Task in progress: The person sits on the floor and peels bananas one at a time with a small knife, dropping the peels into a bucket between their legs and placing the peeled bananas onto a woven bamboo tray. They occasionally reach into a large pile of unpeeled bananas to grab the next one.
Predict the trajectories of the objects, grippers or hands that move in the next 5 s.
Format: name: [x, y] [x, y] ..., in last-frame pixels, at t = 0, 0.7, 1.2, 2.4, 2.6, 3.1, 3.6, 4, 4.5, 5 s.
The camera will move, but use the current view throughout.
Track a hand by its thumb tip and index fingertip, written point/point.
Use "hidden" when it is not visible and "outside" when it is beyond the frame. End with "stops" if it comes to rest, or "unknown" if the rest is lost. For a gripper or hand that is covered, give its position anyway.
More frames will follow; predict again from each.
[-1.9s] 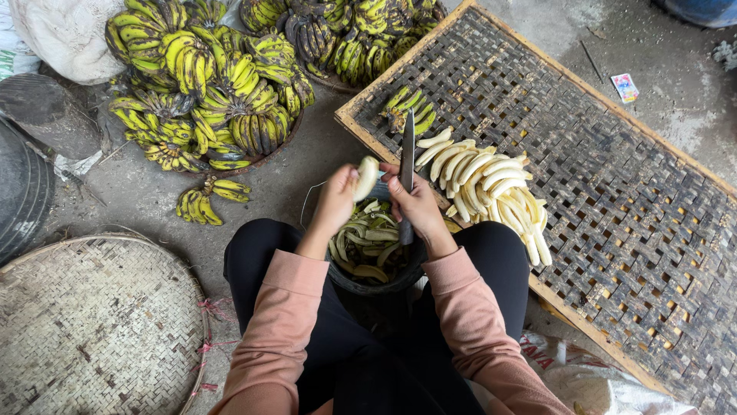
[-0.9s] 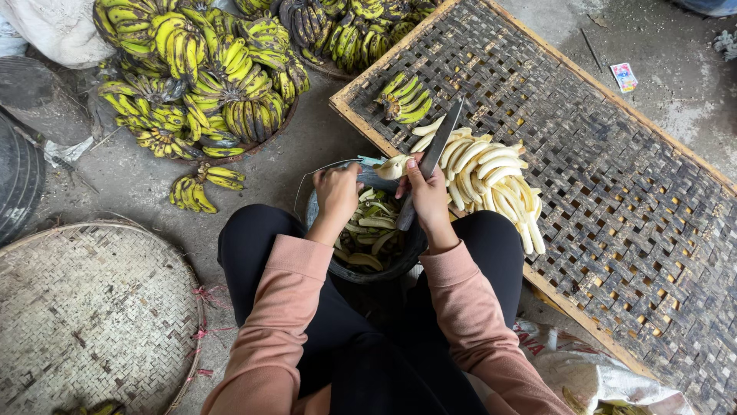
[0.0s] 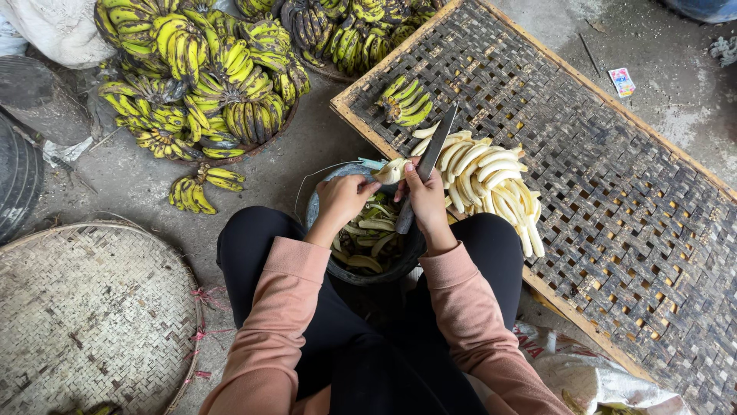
small knife: [427, 165] [423, 168] [437, 167] [356, 196] [355, 190] [365, 172] [517, 164] [513, 164] [496, 160] [488, 156]
small banana: [391, 172] [390, 173] [351, 175] [335, 167] [347, 172] [364, 182] [440, 137] hidden hidden hidden
small bunch of green bananas: [405, 101] [405, 101] [405, 101] [405, 101] [405, 101] [405, 101] [405, 101] [402, 105] [384, 111] [384, 112]
left hand: [378, 185]/[367, 190] [373, 174]/[382, 180] [332, 145]/[346, 149] [308, 144]/[323, 141] [329, 151]/[340, 151] [362, 152]/[371, 148] [451, 131]/[445, 115] [377, 118]/[393, 108] [372, 115]/[366, 117] [370, 101]/[367, 96]
right hand: [409, 163]/[405, 165] [403, 166]/[400, 167] [415, 169]/[412, 160] [361, 203]/[355, 177] [361, 197]/[355, 171] [372, 190]/[375, 159] [505, 175]/[547, 145] [504, 178]/[545, 151] [489, 172]/[524, 145] [479, 169]/[513, 141]

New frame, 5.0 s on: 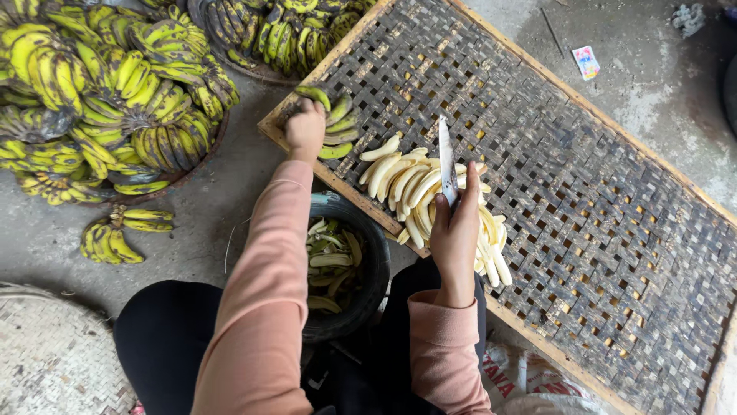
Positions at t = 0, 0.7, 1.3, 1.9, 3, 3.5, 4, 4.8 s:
small knife: [448, 182] [427, 179] [417, 173] [448, 183] [332, 217] [341, 200] [352, 212] [368, 192]
small banana: hidden [321, 158] [337, 202] hidden [273, 192] [295, 200] [293, 199] [331, 215]
left hand: [315, 106]/[312, 100] [314, 140]/[319, 124] [318, 222]/[317, 196] [352, 229]/[360, 224] [311, 219]/[319, 200] [323, 224]/[330, 206] [276, 203]/[281, 180] [329, 212]/[328, 193]
right hand: [440, 197]/[474, 165] [418, 192]/[446, 160] [393, 188]/[416, 161] [422, 191]/[445, 164] [340, 237]/[338, 200] [350, 214]/[340, 214] [360, 193]/[345, 211] [338, 204]/[338, 197]

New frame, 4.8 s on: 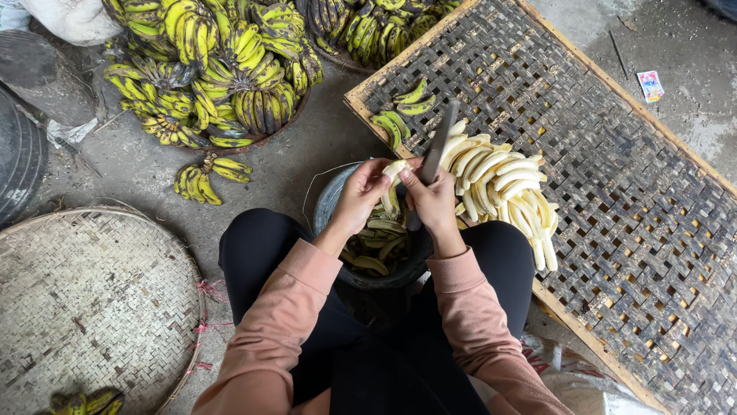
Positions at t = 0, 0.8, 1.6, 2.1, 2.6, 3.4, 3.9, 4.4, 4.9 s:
small knife: [432, 164] [428, 171] [388, 183] [406, 175] [420, 172] [438, 168] [402, 182] [363, 188] [364, 188]
small banana: [393, 182] [385, 167] [363, 160] [374, 169] [371, 161] [350, 148] [380, 180] [342, 157] [346, 159]
left hand: [391, 181]/[392, 165] [389, 165]/[386, 161] [369, 157]/[362, 157] [366, 151]/[382, 152] [379, 163]/[376, 151] [343, 145]/[341, 134] [374, 157]/[394, 166] [312, 125]/[329, 109] [317, 135]/[335, 131]
right hand: [403, 171]/[403, 166] [400, 179]/[402, 173] [386, 192]/[390, 184] [401, 176]/[402, 173] [398, 179]/[404, 162] [416, 171]/[415, 163] [380, 195]/[394, 171] [376, 203]/[366, 175] [372, 198]/[365, 169]

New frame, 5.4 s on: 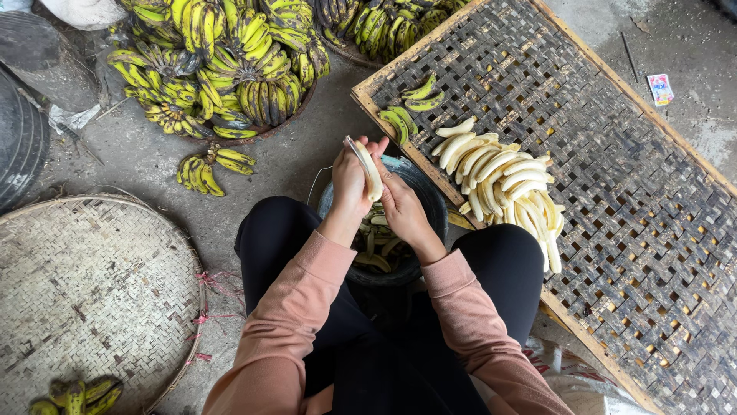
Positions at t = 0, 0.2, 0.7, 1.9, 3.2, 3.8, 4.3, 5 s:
small knife: [372, 182] [376, 174] [529, 171] [405, 174] [422, 164] [437, 165] [408, 173] [423, 164]
small banana: [368, 169] [374, 174] [451, 137] hidden hidden hidden hidden hidden
small banana: [395, 124] [395, 124] [395, 124] [384, 137] [387, 189] [354, 149] [360, 164] [389, 166]
left hand: [354, 140]/[365, 141] [354, 138]/[377, 137] [456, 138]/[454, 130] [378, 146]/[391, 140] [389, 179]/[389, 159] [349, 145]/[348, 135] [382, 162]/[377, 157] [400, 188]/[390, 165]
right hand: [377, 183]/[374, 155] [382, 183]/[382, 150] [514, 183]/[563, 149] [404, 187]/[420, 142] [398, 181]/[409, 157] [423, 161]/[416, 165] [393, 179]/[397, 170] [402, 172]/[400, 163]

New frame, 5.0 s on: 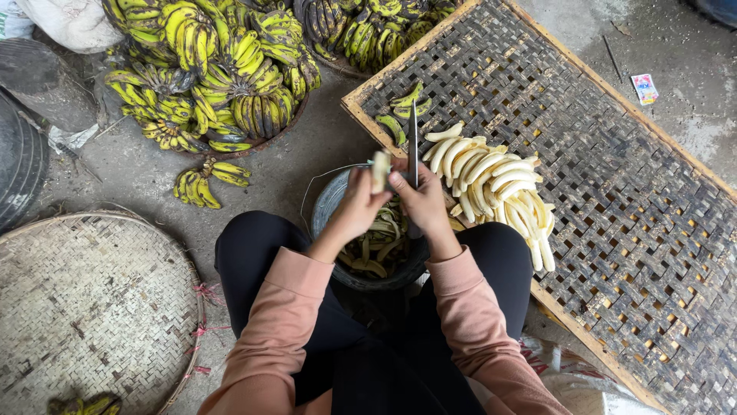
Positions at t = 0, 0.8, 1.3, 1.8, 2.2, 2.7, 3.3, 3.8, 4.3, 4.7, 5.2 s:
small knife: [413, 168] [379, 189] [360, 196] [360, 192] [406, 179] [525, 175] [505, 166] [402, 168] [390, 176] [401, 166] [420, 163]
small banana: [380, 172] [337, 168] [343, 164] [356, 184] [388, 180] [450, 143] hidden hidden hidden hidden hidden
small banana: [393, 128] [393, 128] [393, 128] [393, 128] [393, 128] [393, 128] [398, 122] hidden hidden hidden [402, 167]
left hand: [392, 193]/[382, 170] [312, 146]/[323, 143] [317, 139]/[330, 134] [346, 161]/[353, 157] [401, 156]/[404, 148] [471, 139]/[476, 116] [390, 128]/[395, 112] [388, 173]/[383, 151] [382, 175]/[382, 153] [389, 177]/[387, 154] [387, 172]/[397, 152]
right hand: [393, 177]/[391, 169] [386, 200]/[381, 172] [370, 208]/[364, 177] [367, 197]/[362, 168] [407, 186]/[413, 149] [514, 191]/[557, 163] [497, 179]/[536, 149] [403, 181]/[408, 149] [391, 187]/[404, 154] [401, 178]/[408, 158] [429, 164]/[412, 173]

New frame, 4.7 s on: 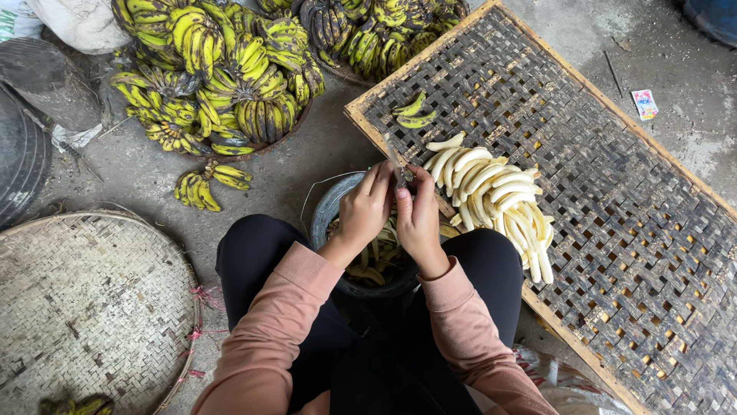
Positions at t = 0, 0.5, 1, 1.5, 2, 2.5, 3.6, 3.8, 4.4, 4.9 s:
small knife: [402, 175] [420, 173] [409, 210] [416, 189] [401, 185] [406, 209] [415, 182] [440, 176] [455, 168] [410, 181]
small banana: hidden [403, 177] [327, 135] [374, 162] [390, 182] [345, 138] [373, 168] [388, 176] [404, 212] [375, 172]
left hand: [390, 186]/[388, 163] [387, 181]/[398, 161] [324, 139]/[314, 112] [374, 162]/[370, 143] [381, 180]/[388, 163] [340, 147]/[328, 132] [380, 168]/[379, 163] [389, 180]/[386, 171] [395, 219]/[406, 203] [367, 170]/[372, 165]
right hand: [402, 187]/[409, 168] [430, 173]/[413, 182] [420, 188]/[404, 195] [421, 183]/[416, 171] [402, 194]/[400, 166] [417, 189]/[399, 187] [401, 182]/[404, 177] [421, 172]/[418, 169] [447, 171]/[448, 173] [396, 186]/[390, 177]

